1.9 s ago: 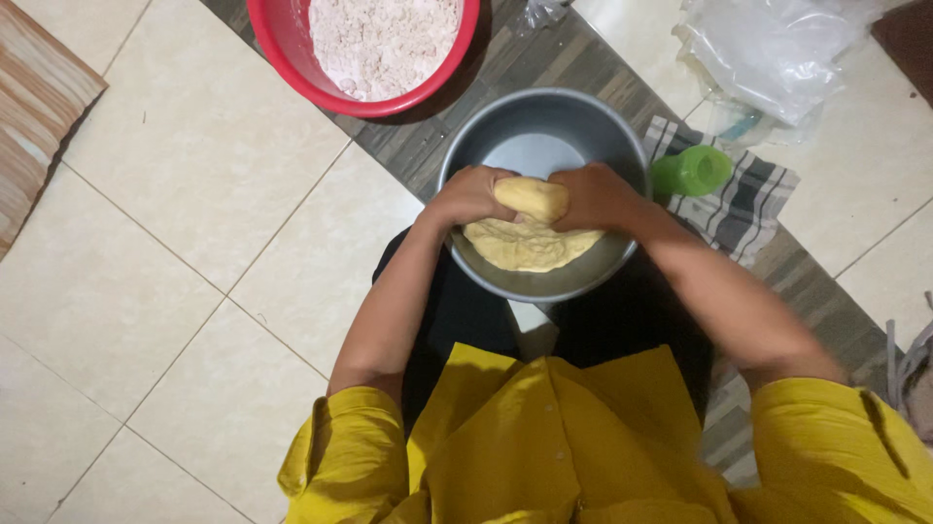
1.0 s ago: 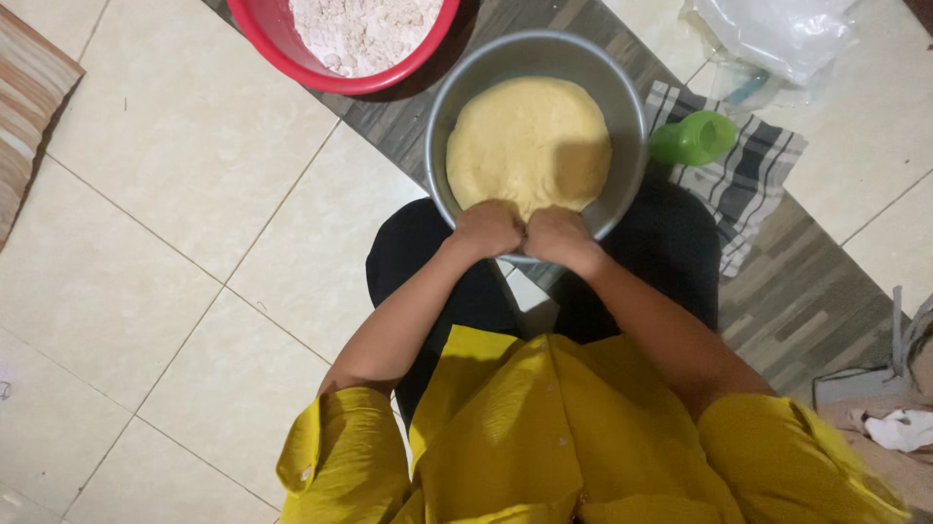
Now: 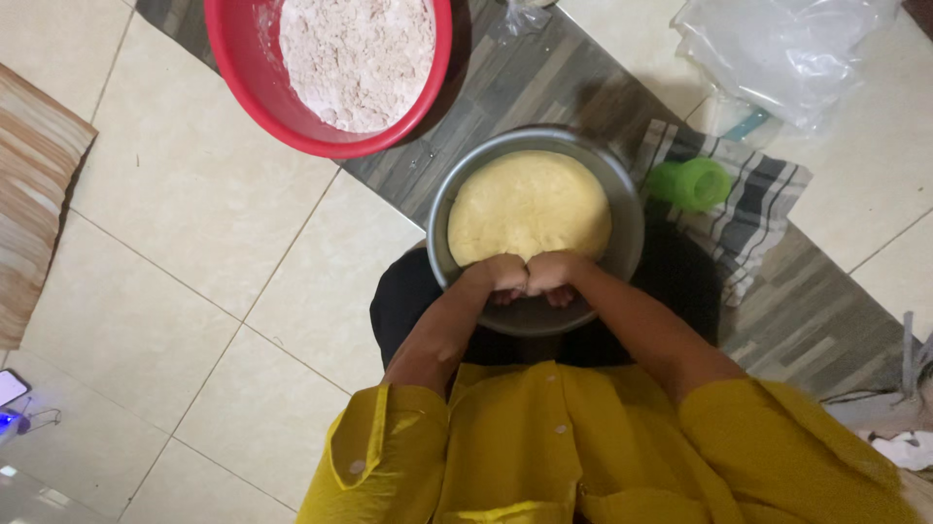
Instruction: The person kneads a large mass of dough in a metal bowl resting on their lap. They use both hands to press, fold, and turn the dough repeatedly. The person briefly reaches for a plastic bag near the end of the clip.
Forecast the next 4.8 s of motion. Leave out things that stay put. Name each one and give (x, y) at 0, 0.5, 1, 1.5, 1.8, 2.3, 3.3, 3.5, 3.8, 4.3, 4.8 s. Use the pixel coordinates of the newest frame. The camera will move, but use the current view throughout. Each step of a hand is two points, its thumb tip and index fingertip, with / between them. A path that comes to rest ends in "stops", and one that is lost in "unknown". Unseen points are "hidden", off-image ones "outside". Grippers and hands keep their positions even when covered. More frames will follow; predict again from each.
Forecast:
yellow dough: (528, 211) (521, 219) (525, 233) (519, 206) (527, 213) (530, 222) (538, 203) (543, 198) (530, 197) (527, 211) (524, 190)
left hand: (518, 287)/(513, 295) (472, 268)/(473, 269) (474, 270)/(473, 270) (475, 182)/(483, 193) (491, 190)/(492, 204) (497, 181)/(500, 193) (511, 191)/(507, 205) (507, 242)/(504, 246) (504, 229)/(499, 234) (506, 198)/(510, 214) (522, 194)/(532, 194)
right hand: (536, 289)/(551, 296) (581, 241)/(583, 241) (569, 245)/(571, 242) (553, 170)/(558, 169) (547, 186)/(551, 188) (525, 161)/(529, 160) (522, 256)/(524, 252) (528, 255)/(529, 250) (523, 242)/(528, 236) (523, 229)/(529, 231) (774, 163)/(761, 167)

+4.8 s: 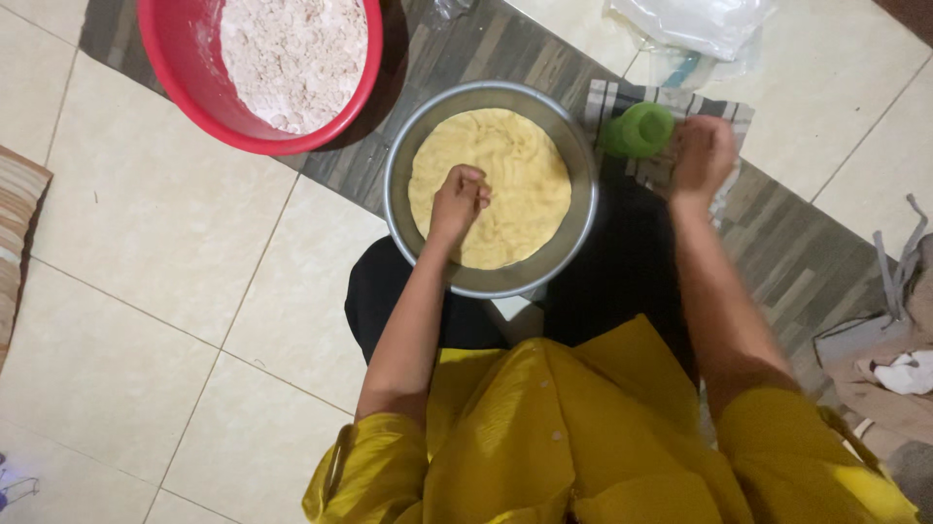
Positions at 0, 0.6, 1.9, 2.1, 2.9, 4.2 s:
knife with blue handle: (679, 74) hidden (448, 45) (416, 42) stops
green plastic bottle: (637, 131) (637, 131) (637, 131) (637, 131) (449, 0) outside
bunch of clear plastic bags: (690, 23) (690, 23) (690, 23) (690, 23) (690, 23) outside
left hand: (467, 182)/(478, 181) (461, 216)/(469, 215) (462, 233)/(468, 232) (475, 229)/(483, 225) (466, 239)/(471, 234) (537, 148)/(545, 131)
right hand: (700, 114)/(689, 120) (654, 69)/(674, 74) (474, 55)/(461, 22) (599, 17)/outside (457, 41)/outside (668, 18)/outside

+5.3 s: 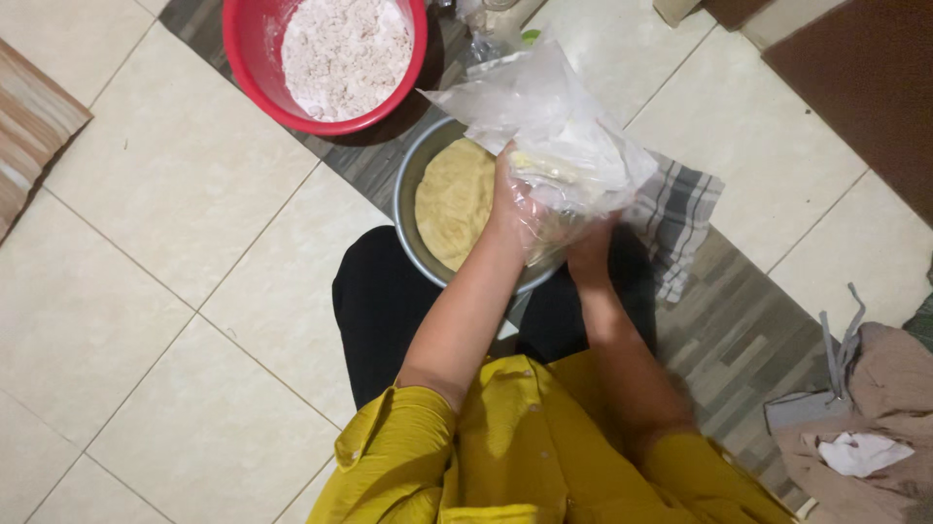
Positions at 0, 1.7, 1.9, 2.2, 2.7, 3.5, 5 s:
yellow dough: (453, 201) (453, 201) (453, 201) (453, 201) (453, 201) (453, 201) (515, 190)
bunch of clear plastic bags: (551, 138) outside outside outside hidden hidden hidden
brown wooden cabinet door: (863, 95) (886, 166) (867, 211) (876, 214) (885, 240) (790, 31) (790, 31)
left hand: (515, 134)/(545, 126) outside outside outside outside (684, 384)/(721, 349) (507, 250)/(503, 263)
right hand: (563, 183)/(596, 154) outside outside outside outside outside (519, 274)/(523, 271)

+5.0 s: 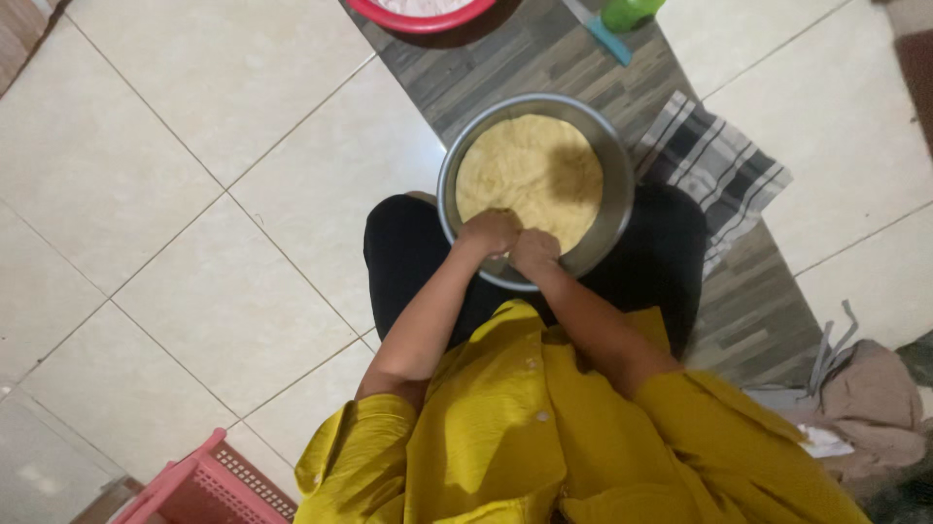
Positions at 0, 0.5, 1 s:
yellow dough: (529, 180) (509, 211) (506, 244)
left hand: (508, 239)/(501, 249) (501, 220)/(502, 236) (509, 220)/(509, 227)
right hand: (515, 254)/(521, 249) (517, 266)/(526, 272) (522, 223)/(534, 224)

